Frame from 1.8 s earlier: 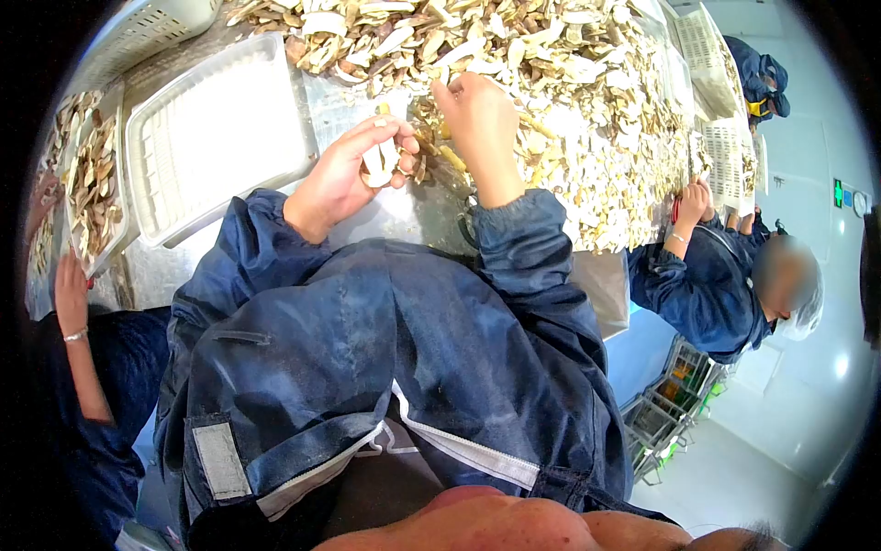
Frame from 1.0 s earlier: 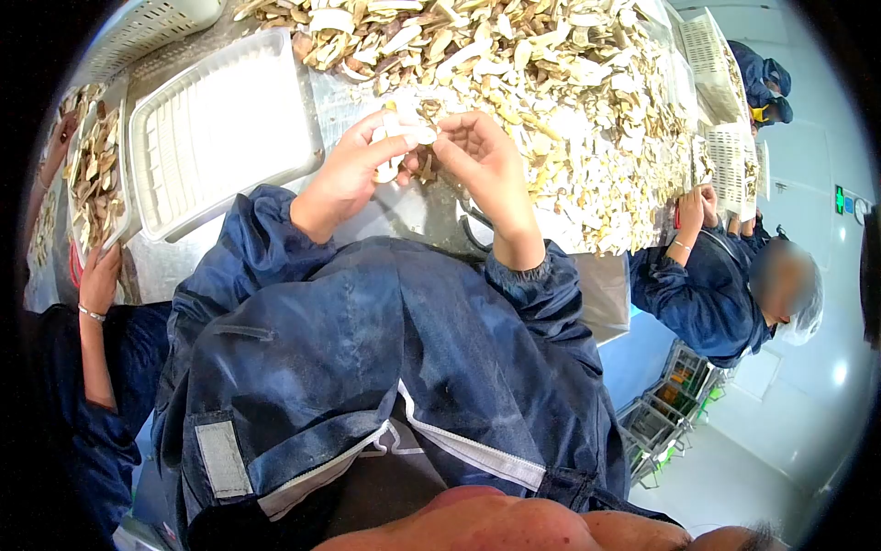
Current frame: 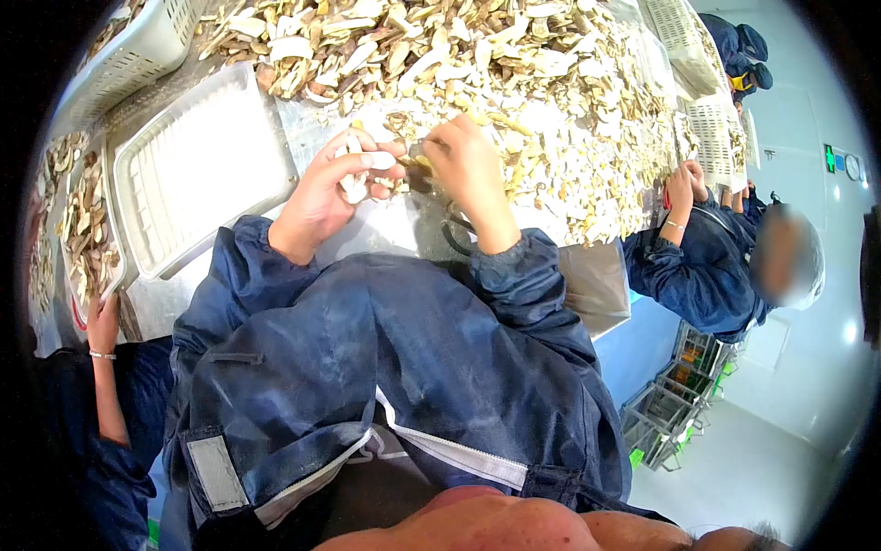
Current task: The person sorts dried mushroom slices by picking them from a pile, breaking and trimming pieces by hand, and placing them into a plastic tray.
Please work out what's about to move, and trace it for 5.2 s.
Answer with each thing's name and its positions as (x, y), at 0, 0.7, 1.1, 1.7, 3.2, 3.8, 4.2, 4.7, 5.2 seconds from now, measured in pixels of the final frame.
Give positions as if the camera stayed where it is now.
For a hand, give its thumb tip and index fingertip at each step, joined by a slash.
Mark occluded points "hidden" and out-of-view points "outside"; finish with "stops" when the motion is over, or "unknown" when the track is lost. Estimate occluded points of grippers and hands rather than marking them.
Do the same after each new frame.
left hand: (371, 152)/(374, 151) (374, 156)/(389, 144) (371, 144)/(394, 137) (371, 141)/(393, 127) (351, 133)/(384, 129) (350, 134)/(382, 136) (356, 138)/(382, 145) (352, 133)/(380, 137) (363, 146)/(380, 156)
right hand: (438, 140)/(439, 136) (457, 123)/(458, 126) (421, 140)/(417, 139) (444, 111)/(441, 116) (419, 103)/(423, 102) (426, 107)/(431, 103) (428, 97)/(434, 97) (389, 116)/(388, 116) (367, 114)/(377, 107)

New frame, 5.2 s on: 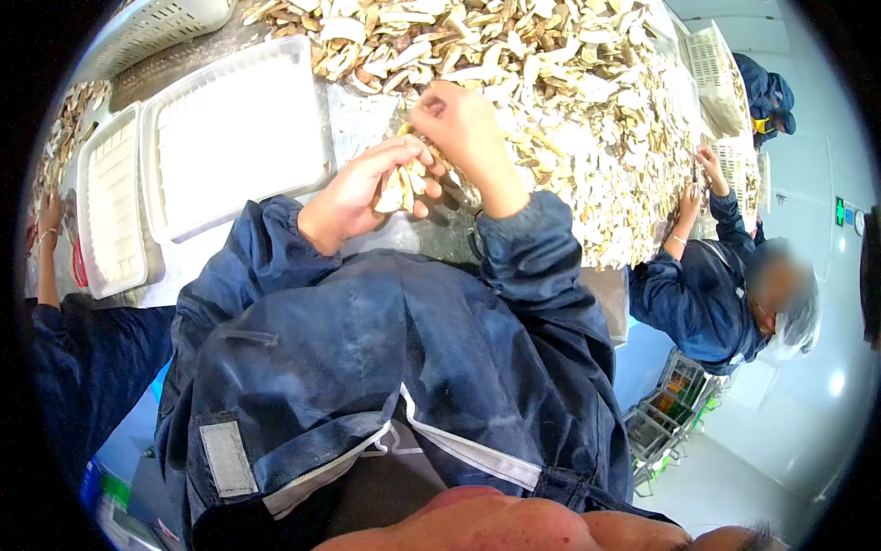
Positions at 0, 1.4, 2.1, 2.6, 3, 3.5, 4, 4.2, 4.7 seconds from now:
bunch of dried mushroom slices: (399, 186) (399, 183) (398, 179) (397, 184) (401, 183) (367, 189) (227, 126) (213, 140) (213, 140)
left hand: (409, 144)/(425, 157) (412, 142)/(427, 148) (393, 124)/(426, 139) (403, 134)/(424, 148) (403, 132)/(425, 149) (333, 129)/(386, 148) (195, 98)/(203, 83) (286, 117)/(295, 91) (415, 192)/(427, 183)
right hand: (414, 112)/(424, 105) (445, 108)/(451, 107) (430, 163)/(442, 157) (418, 95)/(431, 97) (453, 123)/(455, 125) (440, 107)/(446, 94) (455, 126)/(445, 112) (453, 140)/(441, 122) (438, 126)/(445, 123)

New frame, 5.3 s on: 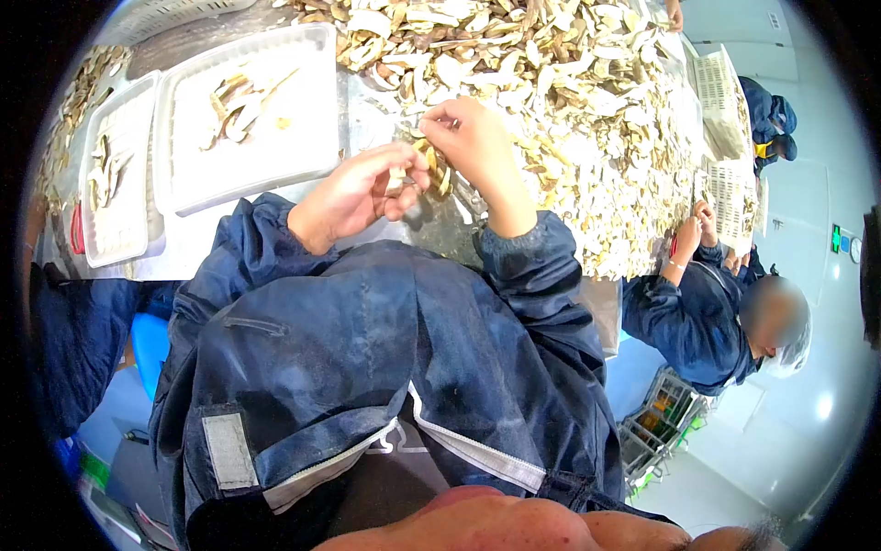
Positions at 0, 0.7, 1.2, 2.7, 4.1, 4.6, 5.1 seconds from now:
bunch of dried mushroom slices: (398, 179) (385, 187) (387, 175) (380, 166) (385, 172) (396, 156) (387, 159)
left hand: (408, 145)/(421, 164) (408, 157)/(413, 171) (392, 139)/(413, 152) (375, 123)/(406, 133) (384, 132)/(413, 137) (382, 127)/(416, 126) (376, 126)/(416, 128)
right hand: (422, 131)/(426, 119) (439, 130)/(447, 125) (420, 116)/(426, 115) (427, 122)/(432, 129) (410, 159)/(419, 160) (450, 94)/(451, 83) (435, 107)/(443, 100)

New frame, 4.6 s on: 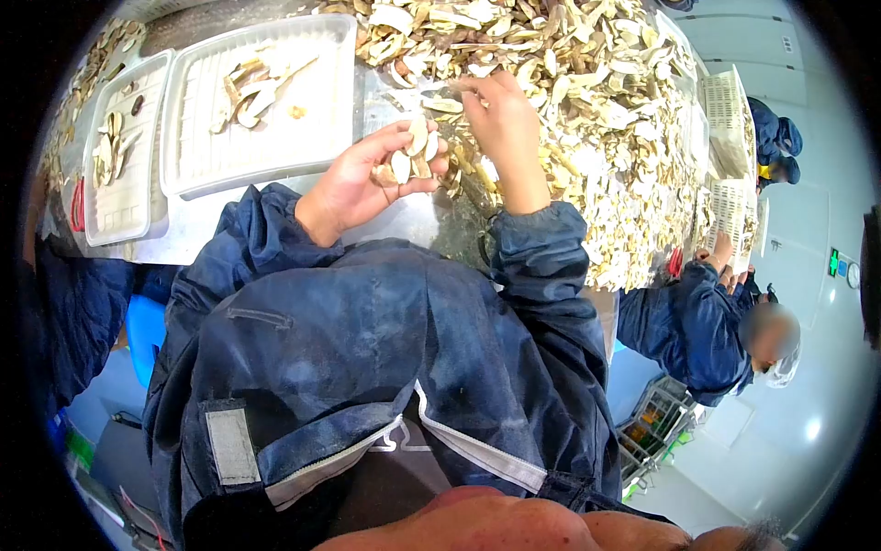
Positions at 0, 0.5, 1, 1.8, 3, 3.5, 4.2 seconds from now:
bunch of dried mushroom slices: (409, 154) (399, 156) (395, 158) (327, 124) (271, 99) stops
left hand: (399, 125)/(433, 126) (393, 123)/(432, 128) (380, 114)/(423, 124) (299, 84)/(354, 78) (420, 146)/(422, 148) (420, 151)/(420, 158) (410, 142)/(415, 150)
right hand: (467, 97)/(469, 86) (452, 109)/(460, 102) (418, 102)/(427, 101) (415, 81)/(426, 66) (424, 147)/(433, 143) (423, 149)/(432, 150) (421, 85)/(433, 87)

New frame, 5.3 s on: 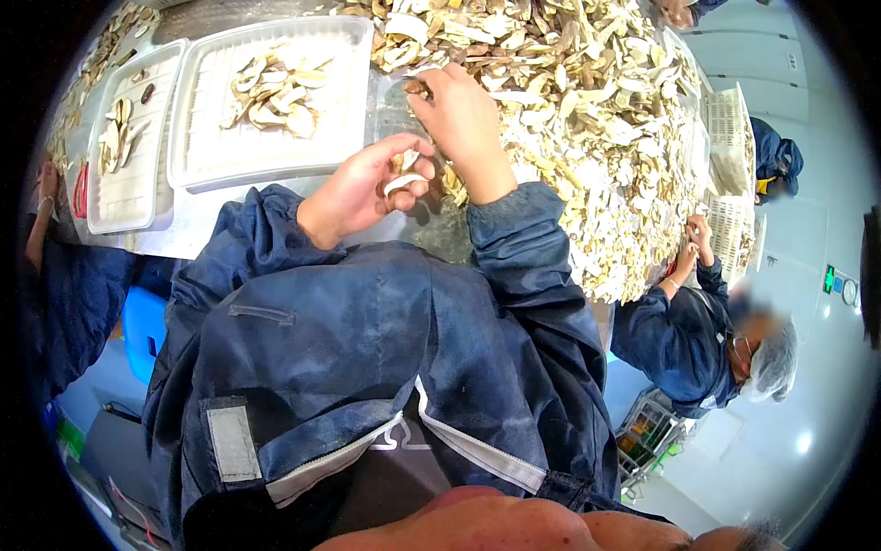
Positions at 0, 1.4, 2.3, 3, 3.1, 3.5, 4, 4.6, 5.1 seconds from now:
bunch of dried mushroom slices: (403, 174) (450, 166) (453, 168) (456, 173) (455, 173) (450, 164) (441, 162) (440, 162) (445, 171)
left hand: (406, 135)/(428, 153) (458, 132)/(478, 147) (478, 165)/(478, 162) (474, 153)/(477, 158) (473, 155)/(477, 156) (462, 143)/(471, 144) (451, 137)/(469, 142) (440, 132)/(460, 145) (460, 142)/(478, 146)
right hand: (418, 96)/(430, 90) (511, 110)/(524, 116) (490, 171)/(486, 169) (524, 170)/(530, 172) (511, 164)/(521, 168) (498, 161)/(509, 167) (493, 157)/(495, 167) (490, 143)/(503, 127) (560, 140)/(563, 129)

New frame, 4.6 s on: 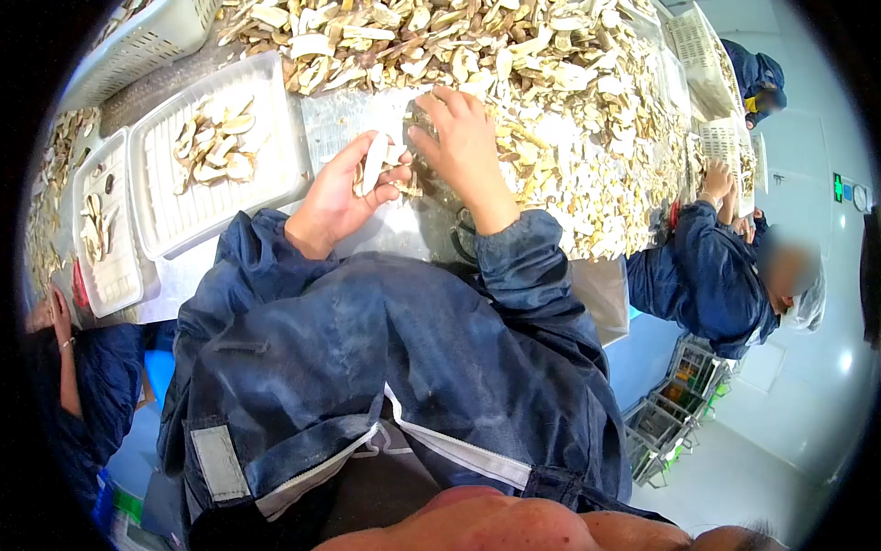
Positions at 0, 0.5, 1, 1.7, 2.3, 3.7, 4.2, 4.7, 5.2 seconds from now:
bunch of dried mushroom slices: (374, 164) (379, 172) (388, 179) (382, 184) (392, 197) (387, 193) (386, 199) (390, 193) (388, 192)
heap of small mushroom scraps: hidden hidden hidden hidden hidden (552, 212) (552, 212) (574, 196) (626, 225)
left hand: (366, 135)/(390, 141) (384, 138)/(407, 136) (392, 150)/(401, 149) (385, 142)/(410, 142) (394, 155)/(422, 159) (402, 157)/(420, 148) (402, 161)/(417, 155) (398, 159)/(411, 159) (396, 163)/(410, 157)
right hand: (423, 129)/(433, 109) (499, 103)/(500, 91) (479, 112)/(486, 112) (461, 129)/(471, 128) (477, 127)/(481, 124) (420, 167)/(427, 169) (433, 169)/(435, 167) (522, 192)/(539, 177) (601, 222)/(615, 218)

